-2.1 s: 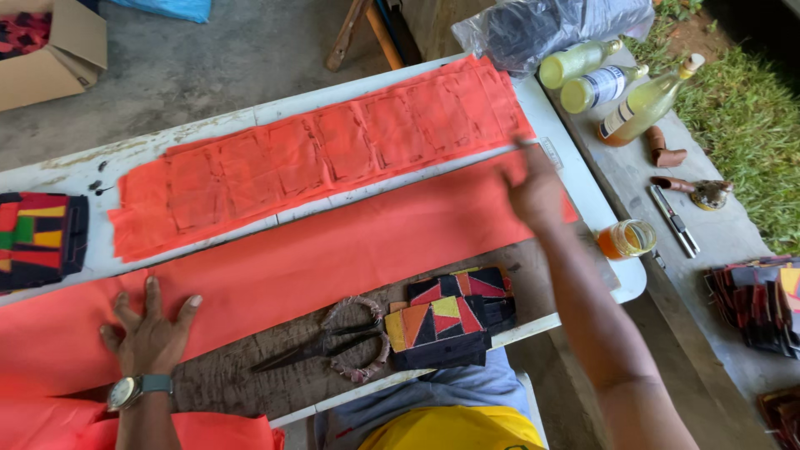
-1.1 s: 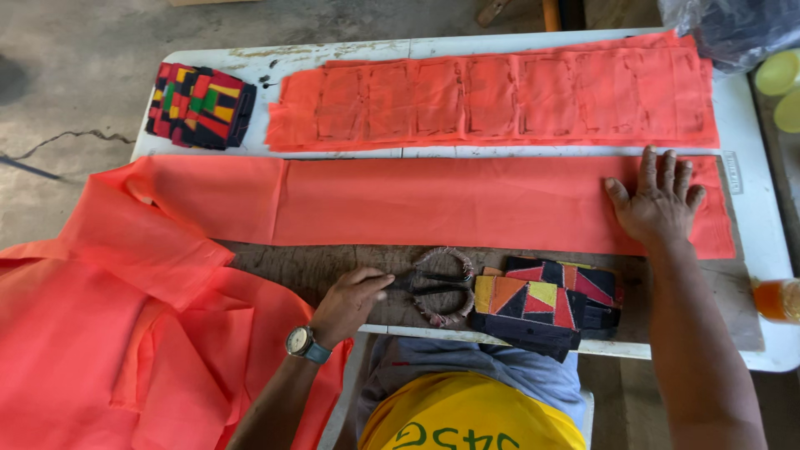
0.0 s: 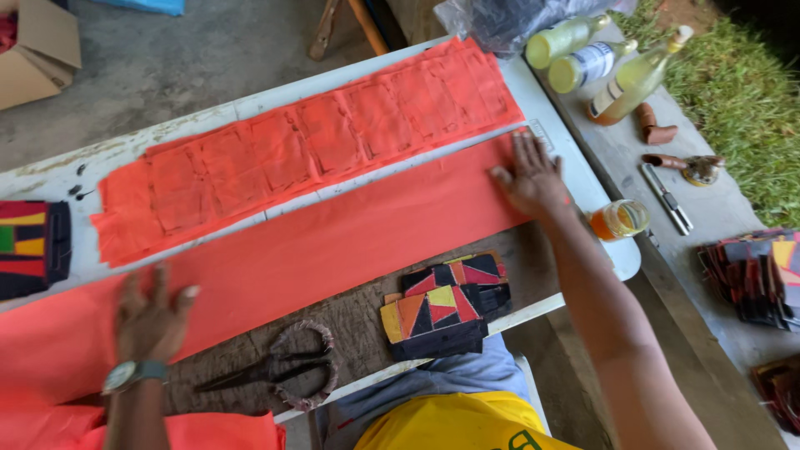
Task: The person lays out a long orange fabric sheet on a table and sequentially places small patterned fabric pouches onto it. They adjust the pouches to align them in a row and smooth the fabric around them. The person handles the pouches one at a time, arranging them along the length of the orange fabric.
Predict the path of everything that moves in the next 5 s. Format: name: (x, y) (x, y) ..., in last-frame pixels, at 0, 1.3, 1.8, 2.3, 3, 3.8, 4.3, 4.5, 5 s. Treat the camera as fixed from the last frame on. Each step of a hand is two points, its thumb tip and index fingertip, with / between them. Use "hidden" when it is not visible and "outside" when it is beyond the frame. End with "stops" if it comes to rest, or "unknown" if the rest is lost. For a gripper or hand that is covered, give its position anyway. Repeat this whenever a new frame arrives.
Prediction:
patchwork zip pouch with green patch: (432, 321) (427, 332) (554, 269) (566, 261) (573, 253) (562, 261) (583, 279) (572, 268) (568, 264)
left hand: (193, 289)/(157, 263) (416, 334)/(400, 312) (554, 258)/(554, 237) (565, 250)/(571, 228) (567, 243)/(559, 220) (560, 252)/(556, 230) (581, 265)/(578, 243) (572, 260)/(567, 237) (568, 257)/(561, 233)
right hand: (488, 171)/(515, 132) (562, 314)/(575, 264) (676, 236)/(648, 219) (686, 276)/(664, 237) (624, 281)/(672, 235) (612, 311)/(601, 277) (691, 327)/(694, 299) (631, 364)/(645, 293) (619, 337)/(610, 287)

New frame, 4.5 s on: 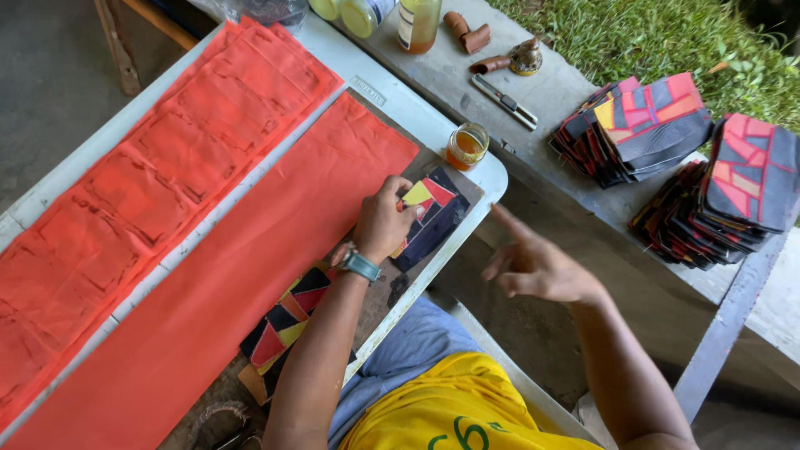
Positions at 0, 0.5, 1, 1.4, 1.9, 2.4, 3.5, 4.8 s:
patchwork zip pouch with green patch: (428, 214) (423, 211) (424, 208) (426, 204) (425, 207) (425, 207) (423, 206) (396, 203)
left hand: (424, 206)/(411, 185) (420, 205)/(405, 184) (424, 203)/(411, 186) (413, 223)/(420, 189) (413, 226)/(419, 190) (413, 223)/(418, 190) (415, 229)/(420, 195) (410, 226)/(387, 194)
right hand: (505, 282)/(497, 207) (494, 257)/(470, 214) (491, 150)/(462, 136) (525, 186)/(509, 167) (486, 275)/(456, 217) (469, 297)/(438, 227) (476, 270)/(462, 196) (459, 174)/(459, 136)

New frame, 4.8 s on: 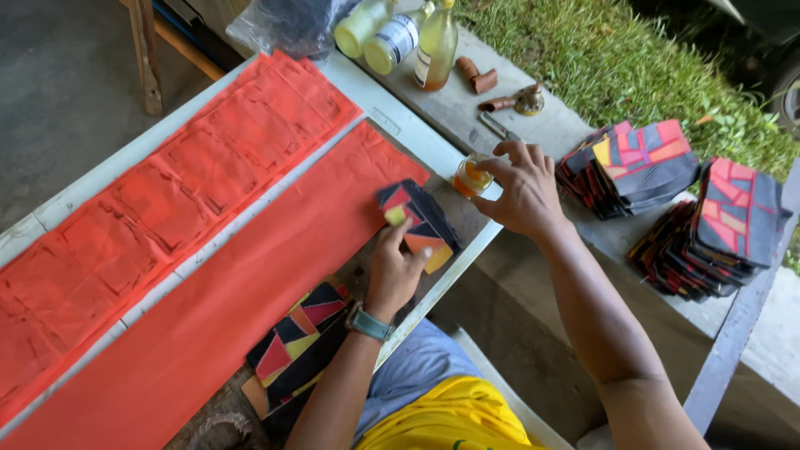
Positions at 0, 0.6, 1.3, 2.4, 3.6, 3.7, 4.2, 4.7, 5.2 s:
patchwork zip pouch with green patch: (418, 225) (419, 219) (422, 223) (443, 235) stops
left hand: (429, 247)/(409, 216) (435, 263)/(439, 237) (432, 260)/(440, 237) (440, 250)/(444, 232) (430, 253)/(437, 221) (429, 252)/(436, 221) (430, 251)/(429, 208) (431, 250)/(414, 209) (436, 234)/(428, 219)
right hand: (479, 202)/(481, 168) (514, 245)/(505, 203) (479, 295)/(462, 245) (483, 200)/(483, 168) (487, 294)/(467, 235) (477, 303)/(457, 245) (463, 321)/(441, 265) (480, 271)/(469, 243) (491, 190)/(490, 171)

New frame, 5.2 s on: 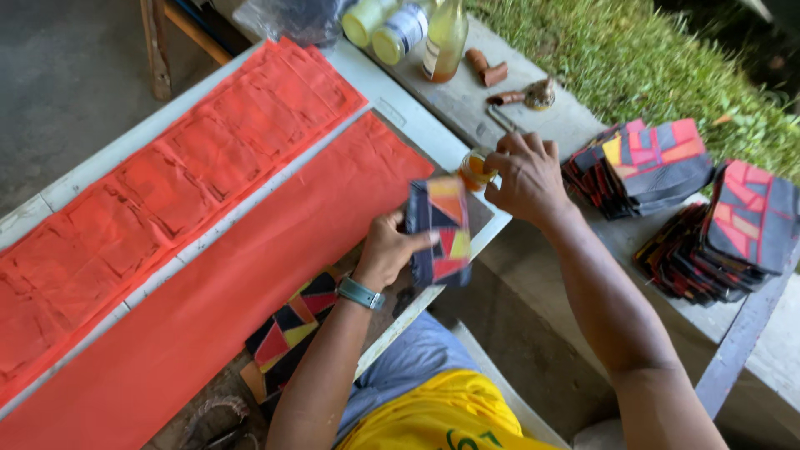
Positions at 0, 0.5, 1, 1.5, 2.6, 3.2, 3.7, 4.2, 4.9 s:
patchwork zip pouch with green patch: (439, 230) (425, 219) (421, 214) (404, 223) (382, 174) (385, 163) (398, 159) (378, 150) (378, 150)
left hand: (434, 234)/(426, 218) (425, 227)/(407, 218) (421, 223)/(405, 212) (413, 228)/(407, 214) (356, 165)/(331, 145) (369, 147)/(351, 129) (372, 153)/(351, 135) (376, 122)/(348, 100) (343, 203)/(340, 191)
right hand: (490, 188)/(489, 169) (492, 261)/(469, 235) (465, 303)/(451, 239) (454, 273)/(441, 241) (457, 217)/(493, 168) (449, 212)/(468, 170) (418, 210)/(433, 154) (450, 194)/(455, 172) (405, 118)/(374, 112)

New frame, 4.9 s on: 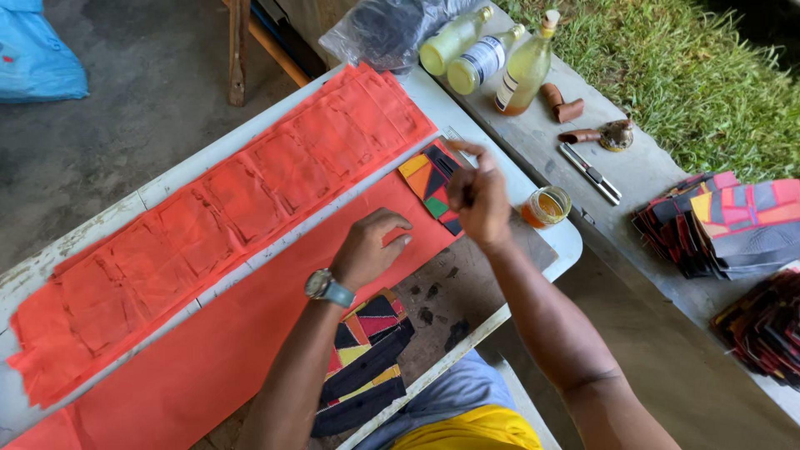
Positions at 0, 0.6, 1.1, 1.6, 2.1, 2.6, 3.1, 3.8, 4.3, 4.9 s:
right hand: (484, 160)/(451, 150) (410, 138)/(395, 140) (406, 93)/(393, 101) (472, 99)/(455, 102) (495, 128)/(480, 127) (477, 169)/(459, 166) (430, 142)/(406, 160) (399, 101)/(383, 126) (432, 75)/(413, 96) (470, 104)/(451, 114)

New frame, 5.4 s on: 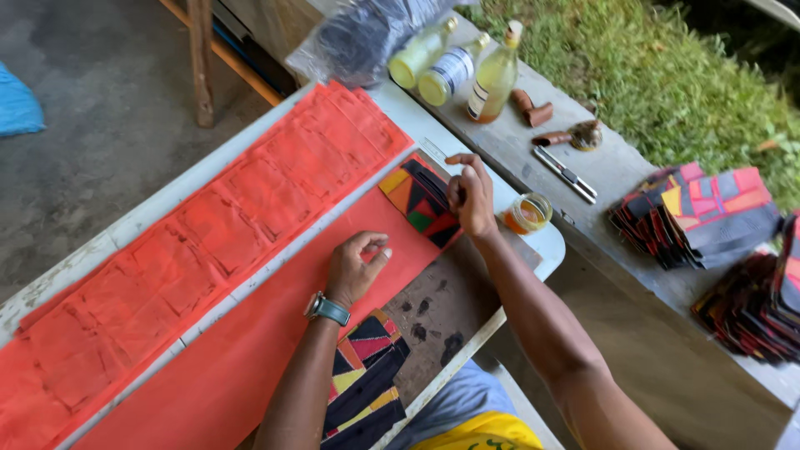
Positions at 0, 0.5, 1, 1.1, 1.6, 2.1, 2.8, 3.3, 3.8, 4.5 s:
black, pink and yellow patchwork zip pouch: (362, 360) (362, 360) (343, 357) (330, 335) (426, 300) (460, 281) (461, 281) (469, 289) (468, 278) (473, 269)
left hand: (387, 251)/(384, 237) (366, 285)/(360, 260) (335, 367)/(308, 347) (331, 348)/(314, 328) (419, 307)/(412, 286) (460, 285)/(455, 257) (460, 289)/(455, 264) (467, 292)/(456, 270) (472, 281)/(472, 256) (477, 284)/(482, 248)
right hand: (466, 168)/(449, 166) (397, 207)/(389, 193) (532, 239)/(535, 219) (539, 239)/(540, 221) (536, 261)/(557, 218) (527, 326)/(530, 283) (527, 312)/(519, 296) (559, 236)/(535, 210) (577, 249)/(549, 222) (548, 323)/(520, 272)

